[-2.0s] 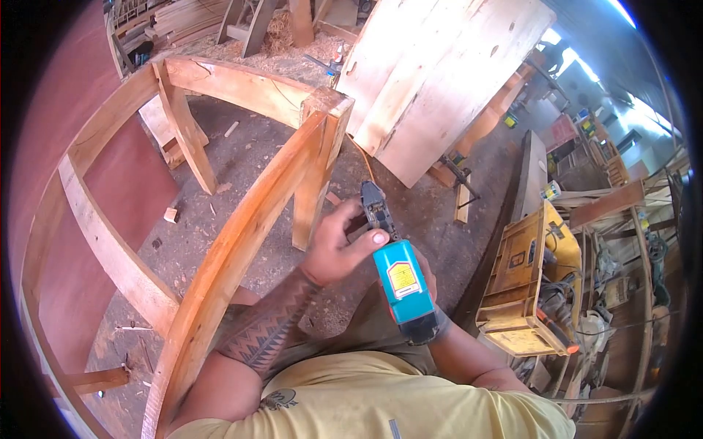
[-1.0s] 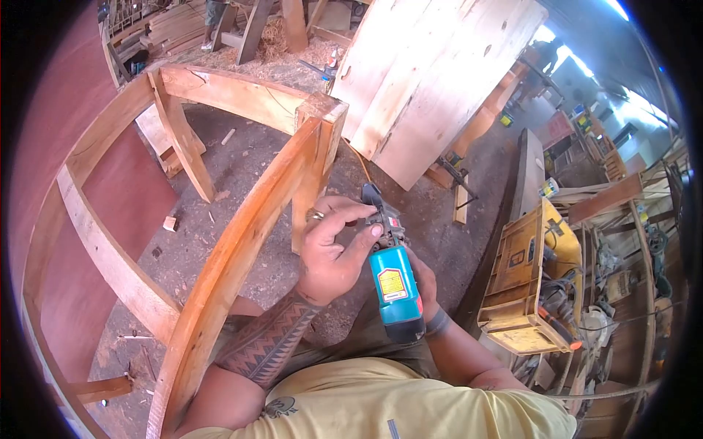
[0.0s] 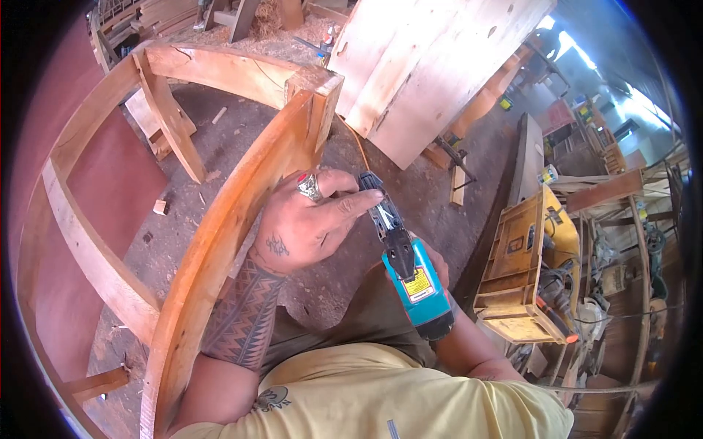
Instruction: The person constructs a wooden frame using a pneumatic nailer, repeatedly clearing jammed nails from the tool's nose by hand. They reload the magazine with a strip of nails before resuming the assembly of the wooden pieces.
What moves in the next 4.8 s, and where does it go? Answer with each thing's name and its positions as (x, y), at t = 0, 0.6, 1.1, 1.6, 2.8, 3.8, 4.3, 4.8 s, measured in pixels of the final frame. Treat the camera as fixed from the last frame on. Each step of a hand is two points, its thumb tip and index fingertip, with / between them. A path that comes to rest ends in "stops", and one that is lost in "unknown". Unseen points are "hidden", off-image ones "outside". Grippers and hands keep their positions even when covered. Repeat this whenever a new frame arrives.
teal pneumatic nailer: (409, 261) (432, 258) (440, 261) (430, 263) (422, 266) (434, 264) (425, 264) (423, 260)
thin metal nail: (384, 213) (394, 219) (378, 200) (363, 213) (349, 222) (378, 230) (395, 234) (395, 227)
short piece of nail strip: (384, 221) (398, 225) (396, 225) (386, 227) (377, 236) hidden hidden hidden
left hand: (347, 210)/(378, 195) (364, 220)/(380, 212) (357, 208)/(363, 201) (345, 213)/(355, 206) (334, 214)/(335, 214) (344, 216)/(350, 212) (380, 242)/(377, 239) (379, 237)/(375, 235)
right hand: (402, 254)/(394, 239) (408, 281)/(420, 236) (420, 285)/(431, 239) (414, 280)/(423, 241) (409, 292)/(412, 246) (415, 291)/(424, 244) (411, 267)/(416, 235) (412, 265)/(417, 231)

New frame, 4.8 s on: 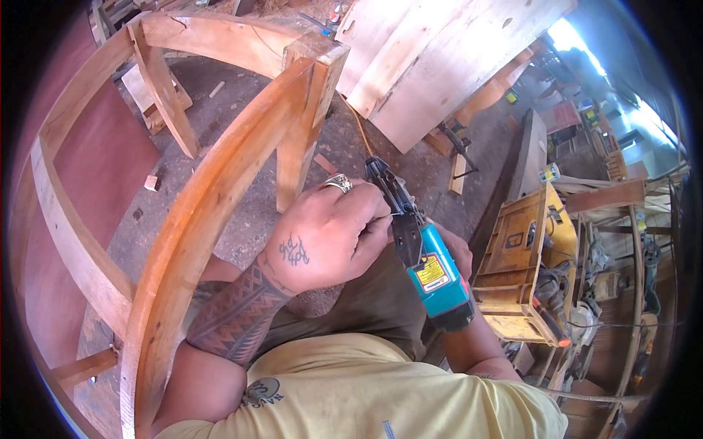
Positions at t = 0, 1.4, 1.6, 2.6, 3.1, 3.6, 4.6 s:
teal pneumatic nailer: (422, 250) (428, 247) (418, 246) (436, 240) (441, 236) (428, 241) (434, 244)
thin metal nail: (397, 214) (365, 159) (356, 163) (357, 159) (394, 194) (393, 201) (392, 228)
left hand: (378, 224)/(373, 222) (360, 168)/(355, 165) (354, 168)/(349, 167) (351, 162)/(356, 165) (375, 200)/(390, 187) (376, 210)/(382, 200) (381, 228)/(390, 222)
right hand: (409, 255)/(417, 219) (401, 274)/(422, 223) (397, 276)/(416, 225) (410, 261)/(426, 219) stops

